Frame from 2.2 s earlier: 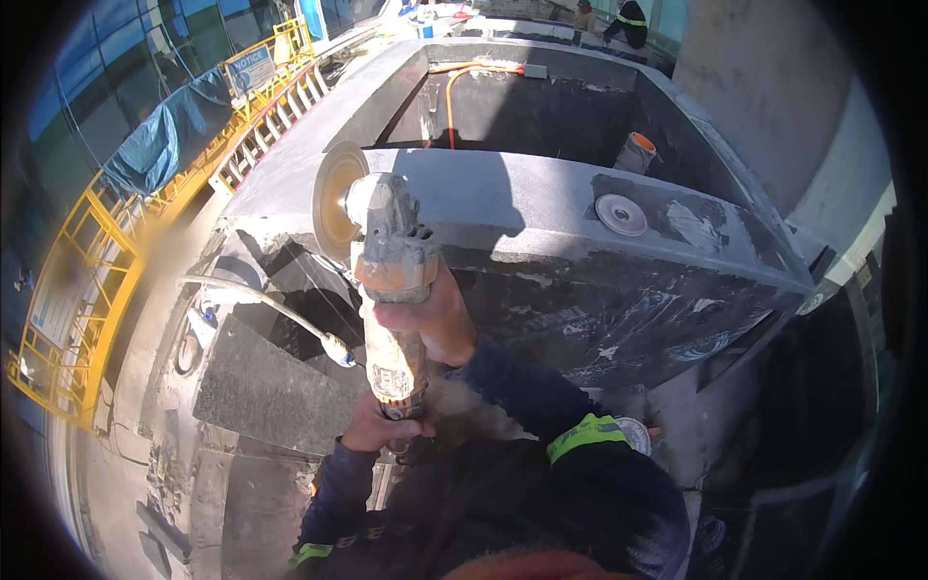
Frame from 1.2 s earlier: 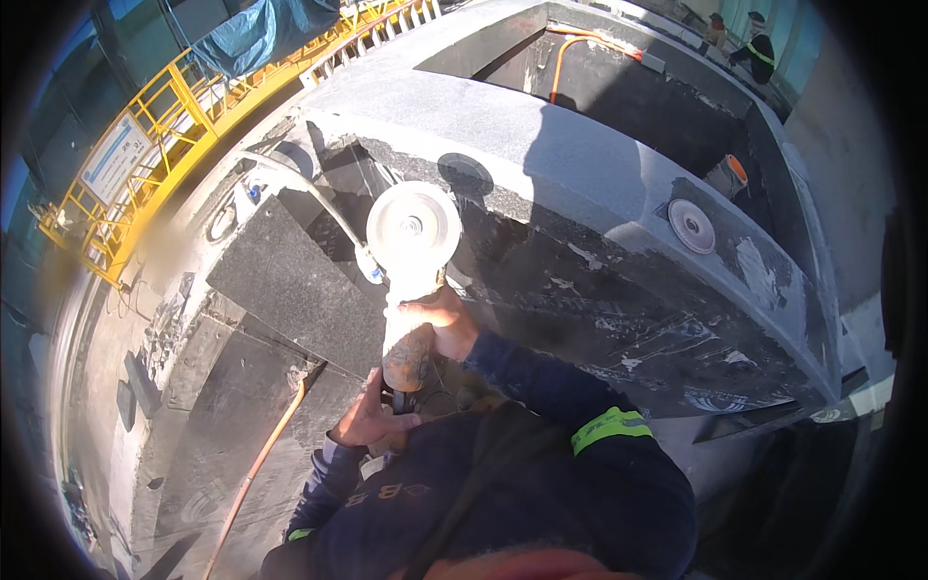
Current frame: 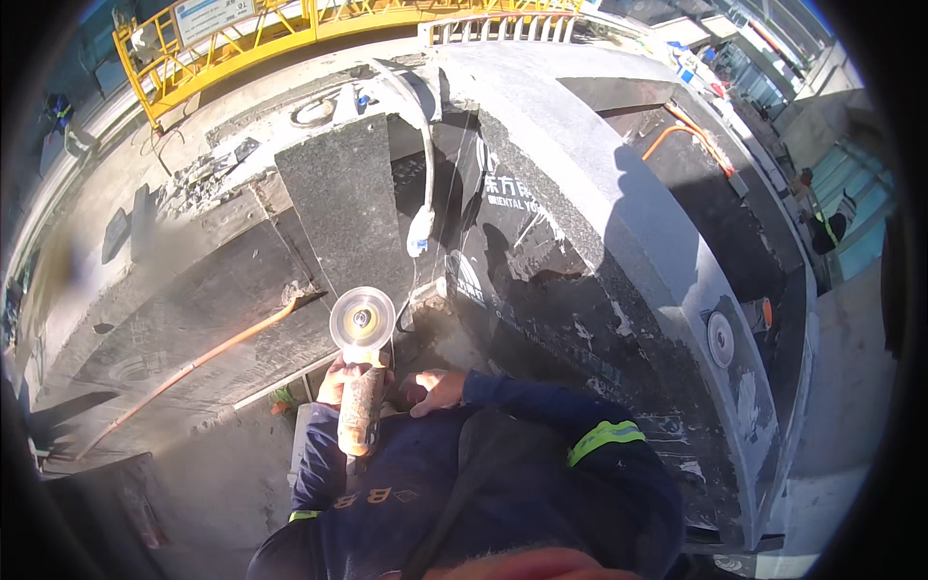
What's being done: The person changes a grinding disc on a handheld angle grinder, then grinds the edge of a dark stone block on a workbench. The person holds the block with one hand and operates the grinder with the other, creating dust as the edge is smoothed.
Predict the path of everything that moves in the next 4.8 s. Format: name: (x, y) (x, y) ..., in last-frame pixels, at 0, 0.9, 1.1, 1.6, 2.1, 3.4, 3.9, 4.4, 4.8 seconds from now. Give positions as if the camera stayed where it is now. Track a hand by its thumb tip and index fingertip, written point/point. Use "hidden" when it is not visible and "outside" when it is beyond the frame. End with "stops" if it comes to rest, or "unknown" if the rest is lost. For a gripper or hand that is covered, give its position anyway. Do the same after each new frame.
dusty angle grinder with disc: (361, 384) (377, 371) (378, 365) (400, 362) (406, 364) (395, 373) (397, 385) (399, 388) (405, 382)
left hand: (356, 371)/(376, 352) (364, 351)/(393, 350) (365, 344)/(393, 344) (385, 345)/(415, 353) (398, 344)/(423, 354) (382, 364)/(407, 349) (396, 368)/(409, 344) (397, 366)/(413, 347) (393, 370)/(410, 356)
right hand: (418, 412)/(416, 385) (633, 190)/(651, 194) (630, 189)/(649, 191) (632, 190)/(647, 189) (629, 190)/(634, 189) (437, 279)/(452, 216) (458, 298)/(460, 256) (427, 360)/(417, 324) (452, 343)/(449, 303)

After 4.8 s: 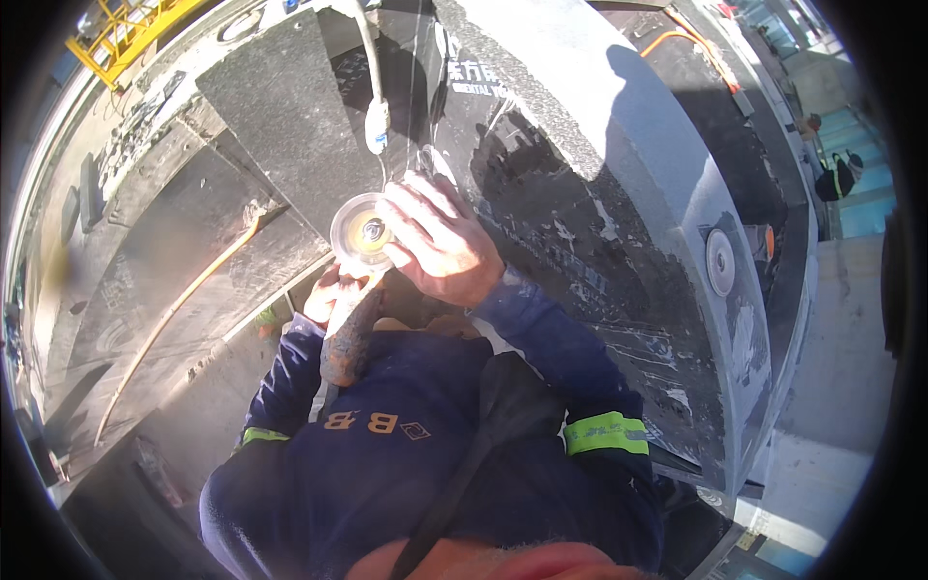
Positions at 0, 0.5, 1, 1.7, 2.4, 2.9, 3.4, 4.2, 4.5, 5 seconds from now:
dusty angle grinder with disc: (355, 297) (371, 292) (365, 302) (368, 307) (369, 306) (369, 304) (361, 301) (337, 298) (315, 284) (312, 195)
left hand: (347, 283)/(368, 264) (337, 279)/(361, 266) (360, 285)/(382, 275) (369, 292)/(391, 283) (374, 292)/(393, 281) (372, 292)/(395, 276) (364, 285)/(382, 259) (335, 283)/(349, 250) (317, 270)/(323, 218) (320, 204)/(287, 135)
right hand: (397, 250)/(389, 204) (401, 244)/(396, 207) (371, 262)/(380, 197) (354, 254)/(349, 199) (355, 249)/(349, 203) (361, 242)/(357, 199) (360, 248)/(365, 200) (338, 272)/(342, 210) (315, 248)/(322, 166) (290, 178)/(329, 88)

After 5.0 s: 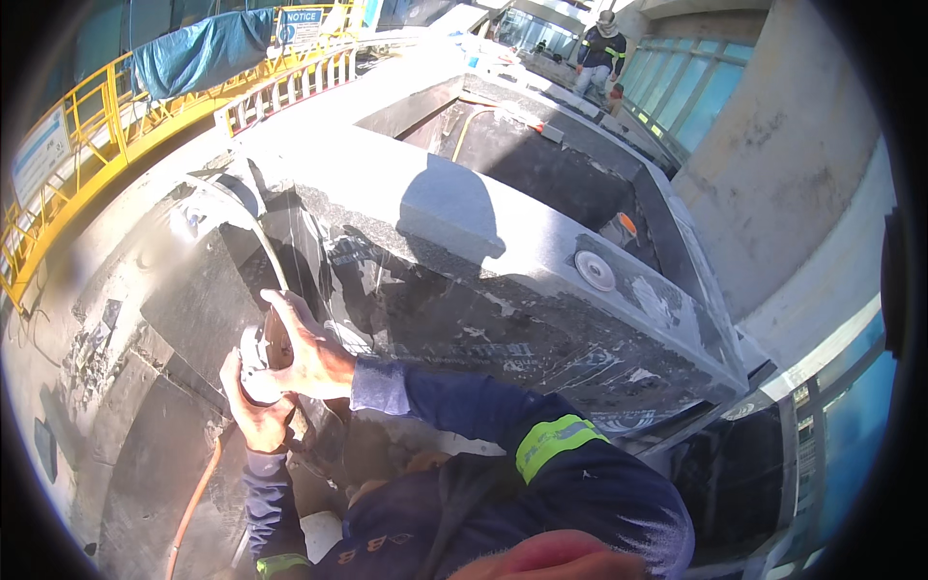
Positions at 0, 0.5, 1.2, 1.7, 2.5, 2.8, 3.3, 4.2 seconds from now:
dusty angle grinder with disc: (286, 391) (328, 349) (392, 294) (363, 276) (361, 270) (328, 289) (354, 370) (400, 468)
left hand: (294, 396)/(238, 349) (337, 358)/(282, 316) (394, 321)/(360, 258) (377, 302)/(327, 237) (371, 301)/(311, 225) (354, 320)/(288, 243) (365, 393)/(335, 352) (411, 480)/(384, 464)
right hand: (264, 383)/(265, 299) (324, 331)/(338, 252) (453, 217)/(434, 185) (381, 269)/(413, 181) (415, 247)/(421, 156) (409, 202)/(368, 208) (388, 337)/(375, 350) (401, 447)/(401, 457)

